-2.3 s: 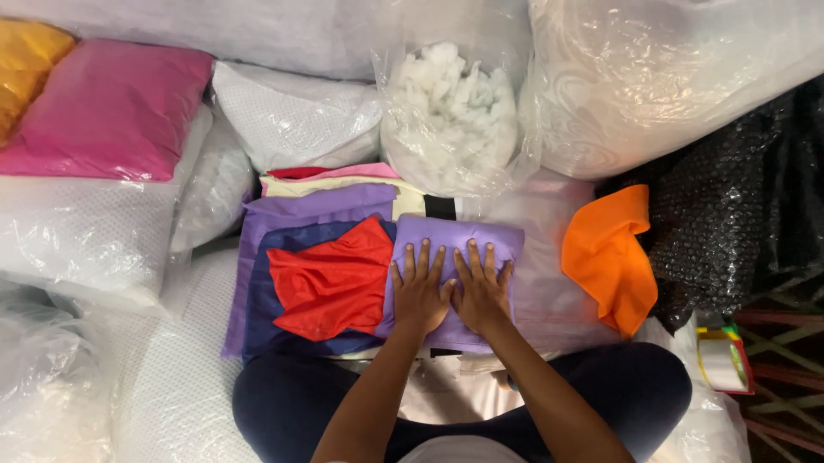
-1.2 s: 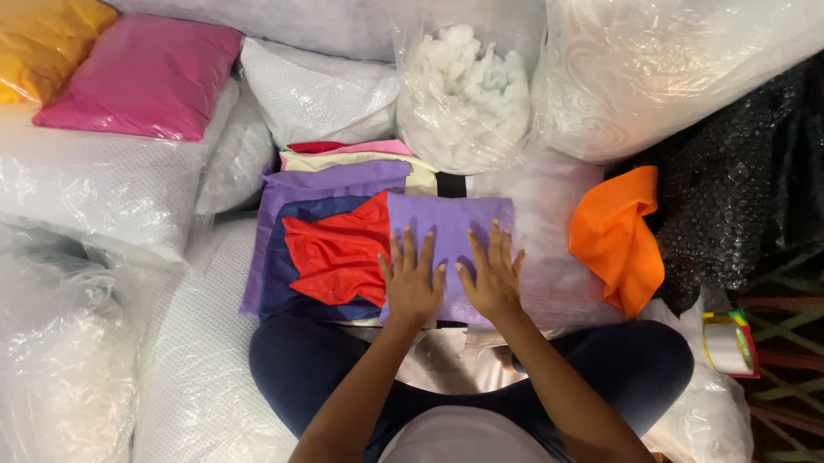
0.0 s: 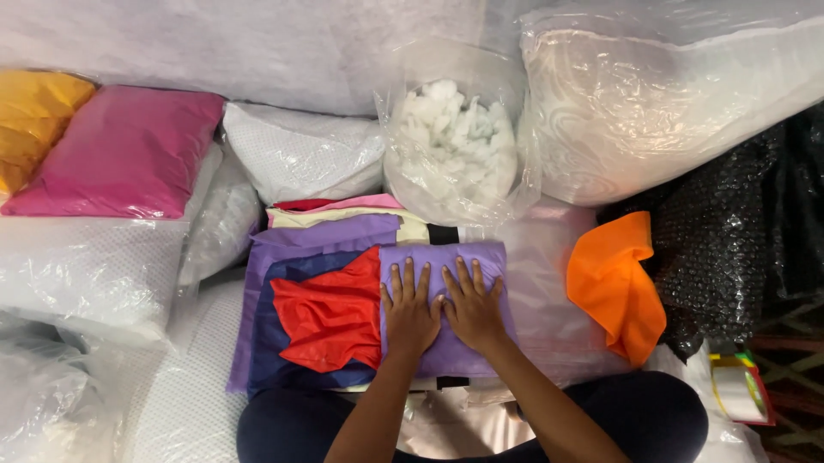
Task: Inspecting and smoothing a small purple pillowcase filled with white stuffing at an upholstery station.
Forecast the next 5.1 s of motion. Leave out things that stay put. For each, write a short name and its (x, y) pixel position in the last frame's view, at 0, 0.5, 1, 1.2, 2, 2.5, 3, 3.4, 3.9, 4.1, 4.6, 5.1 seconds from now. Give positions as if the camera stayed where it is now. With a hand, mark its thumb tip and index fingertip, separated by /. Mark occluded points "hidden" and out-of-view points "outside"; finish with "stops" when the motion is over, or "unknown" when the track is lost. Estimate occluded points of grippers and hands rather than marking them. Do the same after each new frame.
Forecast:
small stuffed purple pillow: (445, 309) (444, 309) (444, 310) (445, 313) (446, 313) (447, 312) (450, 309) (459, 323) (457, 310) (456, 310) (459, 315) (449, 302)
left hand: (442, 297)/(427, 265) (436, 292)/(426, 263) (435, 295)/(425, 266) (439, 301)/(428, 271) (440, 320)/(427, 287) (438, 315)/(423, 283) (409, 354)/(392, 342) (404, 359)/(389, 340) (444, 325)/(437, 292) (442, 320)/(435, 289) (410, 359)/(397, 340) (408, 354)/(387, 326)
right hand: (446, 303)/(444, 270) (446, 311)/(452, 277) (446, 312)/(455, 277) (448, 317)/(455, 285) (442, 301)/(446, 270) (443, 301)/(446, 268) (472, 360)/(460, 333) (469, 374)/(463, 351) (455, 306)/(466, 274) (453, 302)/(463, 272) (457, 380)/(455, 329) (484, 340)/(469, 322)

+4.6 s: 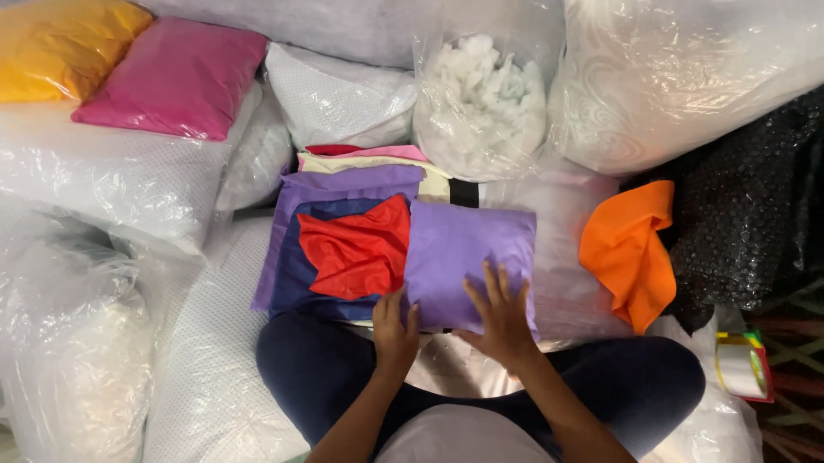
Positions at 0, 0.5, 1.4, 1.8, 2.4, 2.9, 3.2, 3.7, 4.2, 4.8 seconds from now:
small stuffed purple pillow: (470, 268) (461, 247) (456, 271) (455, 268) (463, 265) (485, 258) (494, 277) (475, 281) (484, 269) (490, 277)
left hand: (418, 303)/(408, 284) (417, 291)/(400, 264) (399, 298)/(367, 275) (449, 294)/(441, 260) (450, 298)/(460, 280) (462, 282)/(467, 265) (447, 291)/(458, 290) (434, 287)/(421, 256) (468, 287)/(459, 254) (438, 253)/(422, 234)
right hand: (461, 329)/(465, 279) (491, 287)/(478, 267) (484, 302)/(498, 274) (470, 280)/(478, 250) (514, 304)/(514, 276) (518, 282)/(512, 271) (480, 283)/(482, 260) (454, 296)/(465, 263) (469, 287)/(473, 255) (535, 321)/(562, 322)

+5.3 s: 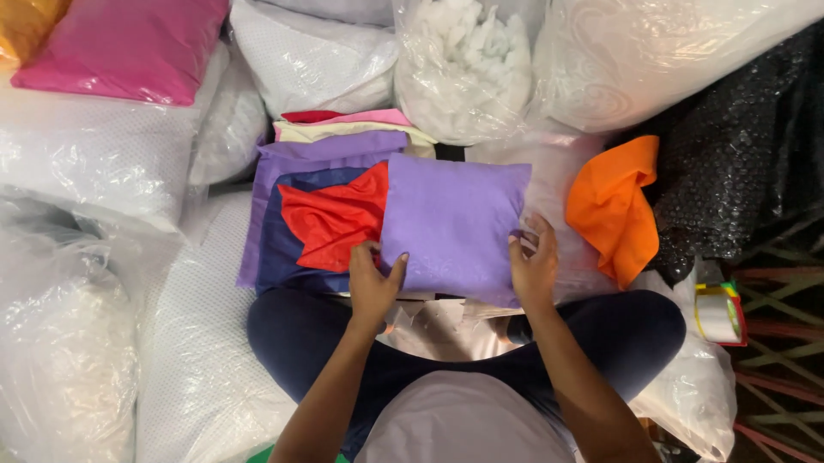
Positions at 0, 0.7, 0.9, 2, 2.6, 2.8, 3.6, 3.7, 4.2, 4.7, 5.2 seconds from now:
small stuffed purple pillow: (455, 228) (445, 213) (446, 212) (450, 218) (449, 215) (442, 213) (443, 208) (443, 207) (450, 205) (446, 200) (457, 210)
left hand: (406, 258)/(381, 245) (442, 220)/(434, 190) (443, 216)/(434, 187) (416, 256)/(400, 226) (399, 251)/(382, 231) (396, 258)/(387, 262) (449, 220)/(450, 230) (449, 219)/(450, 228) (441, 207)/(443, 217) (454, 217)/(448, 218) (406, 230)/(413, 231)
right hand: (511, 241)/(535, 217) (448, 217)/(461, 185) (447, 215)/(458, 184) (479, 288)/(473, 296) (475, 265)/(467, 261) (477, 249)/(471, 249) (480, 232)/(477, 228) (478, 229)/(477, 226) (469, 322)/(467, 321) (495, 247)/(492, 238) (458, 278)/(476, 244)

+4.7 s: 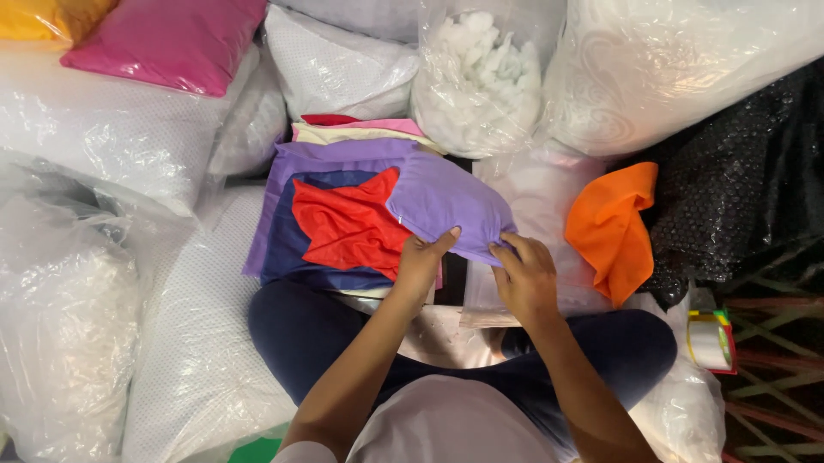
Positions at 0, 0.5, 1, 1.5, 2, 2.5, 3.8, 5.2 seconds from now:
small stuffed purple pillow: (451, 208) (460, 219) (466, 219) (464, 230) (445, 236) (434, 234) (435, 228) (438, 224)
left hand: (457, 224)/(451, 226) (410, 235)/(417, 237) (399, 210)/(378, 186) (404, 208)/(376, 182) (451, 265)/(445, 233) (404, 272)/(394, 258) (350, 227)/(360, 219) (399, 206)/(393, 213)
right hand: (495, 257)/(492, 248) (457, 284)/(477, 251) (514, 243)/(526, 218) (505, 239)/(517, 224) (461, 258)/(470, 226) (468, 245)/(483, 232) (503, 236)/(510, 225) (540, 217)/(526, 219)

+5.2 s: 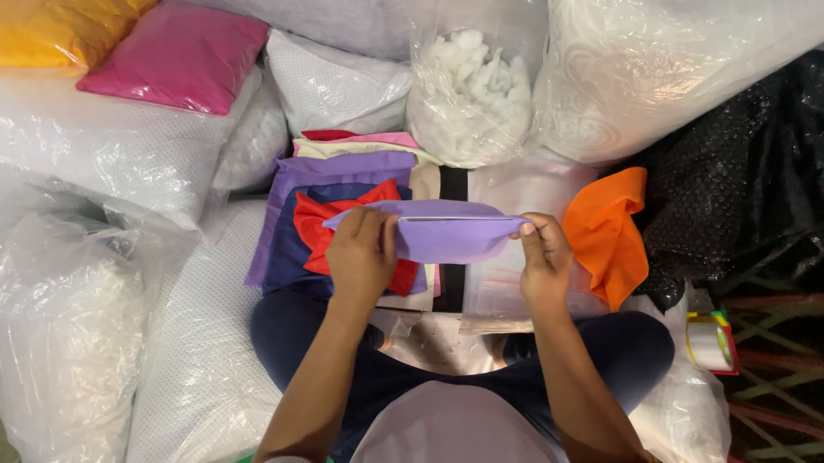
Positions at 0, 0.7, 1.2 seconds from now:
left hand: (394, 214)/(388, 221) (368, 215)/(360, 213) (397, 229)/(394, 210)
right hand: (530, 222)/(517, 223) (536, 221)/(527, 222) (481, 239)/(481, 213)

